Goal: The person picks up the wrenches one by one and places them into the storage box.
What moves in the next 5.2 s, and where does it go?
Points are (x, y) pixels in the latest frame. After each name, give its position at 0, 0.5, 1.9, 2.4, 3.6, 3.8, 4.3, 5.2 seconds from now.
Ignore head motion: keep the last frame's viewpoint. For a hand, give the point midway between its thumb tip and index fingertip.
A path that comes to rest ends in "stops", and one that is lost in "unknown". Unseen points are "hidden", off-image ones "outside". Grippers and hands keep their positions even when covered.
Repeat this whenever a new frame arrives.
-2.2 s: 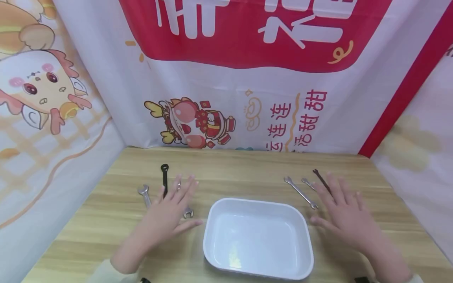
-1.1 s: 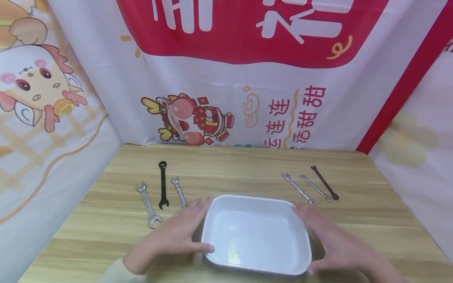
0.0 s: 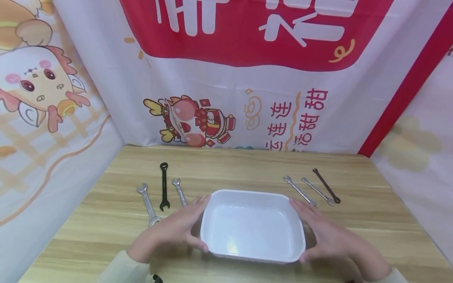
white plastic storage box: (253, 226) (251, 217) (244, 194) stops
left hand: (207, 218) (208, 211) (210, 188) (209, 187) unknown
right hand: (290, 227) (286, 217) (276, 190) (274, 189) (273, 189) (274, 189) (285, 181) (297, 191)

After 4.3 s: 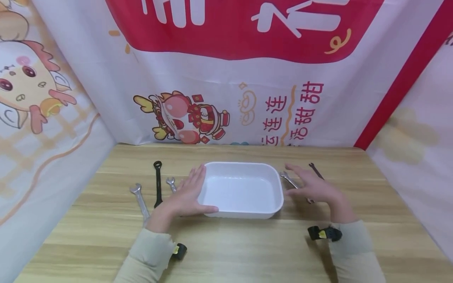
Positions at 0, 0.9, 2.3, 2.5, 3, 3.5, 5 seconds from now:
medium silver wrench: (296, 186) (296, 186) (295, 188) (297, 188) (297, 189) (298, 190) (302, 177)
right hand: (281, 177) (293, 187) (294, 193) (295, 192) (296, 193) (296, 193) (302, 182)

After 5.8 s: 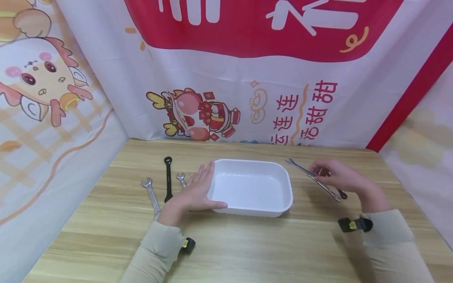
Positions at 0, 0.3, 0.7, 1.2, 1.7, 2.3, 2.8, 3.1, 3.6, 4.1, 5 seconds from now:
medium silver wrench: (306, 171) (300, 170) (288, 171) (273, 176) (261, 182) (254, 193) (252, 197) (251, 198) stops
right hand: (307, 177) (299, 176) (288, 175) (273, 179) (262, 185) (256, 195) (254, 200) stops

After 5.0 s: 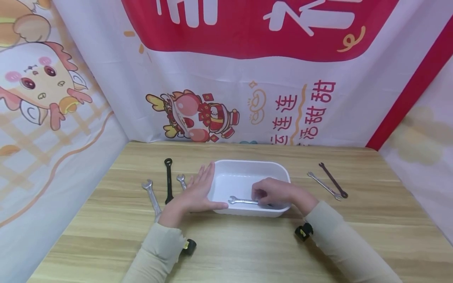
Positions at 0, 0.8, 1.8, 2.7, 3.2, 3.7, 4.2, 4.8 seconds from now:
right hand: (252, 202) (252, 196) (266, 186) (291, 171) (301, 169) (312, 173) (314, 177) (314, 180)

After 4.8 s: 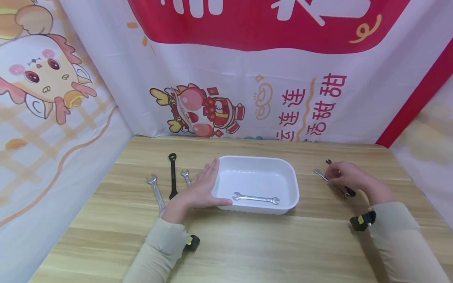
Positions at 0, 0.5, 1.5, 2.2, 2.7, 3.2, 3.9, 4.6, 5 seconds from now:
small silver wrench: (331, 182) (330, 184) (331, 186) (332, 186) (334, 184) (337, 182) (336, 177) (329, 173) (319, 169)
right hand: (321, 178) (321, 182) (320, 187) (321, 185) (323, 184) (326, 180) (325, 176) (316, 171) (307, 168)

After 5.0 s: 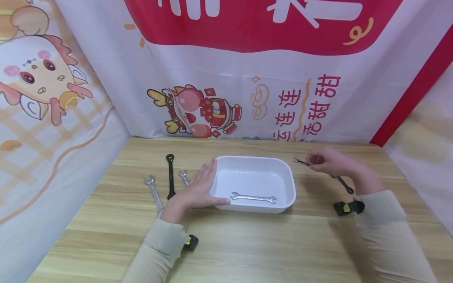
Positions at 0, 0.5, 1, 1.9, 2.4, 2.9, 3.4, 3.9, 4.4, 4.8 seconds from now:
small silver wrench: (314, 167) (306, 166) (295, 166) (273, 173) (265, 180) (264, 185) (263, 187) (263, 191) stops
right hand: (303, 167) (295, 165) (285, 166) (265, 175) (257, 182) (256, 187) (255, 190) (255, 193) stops

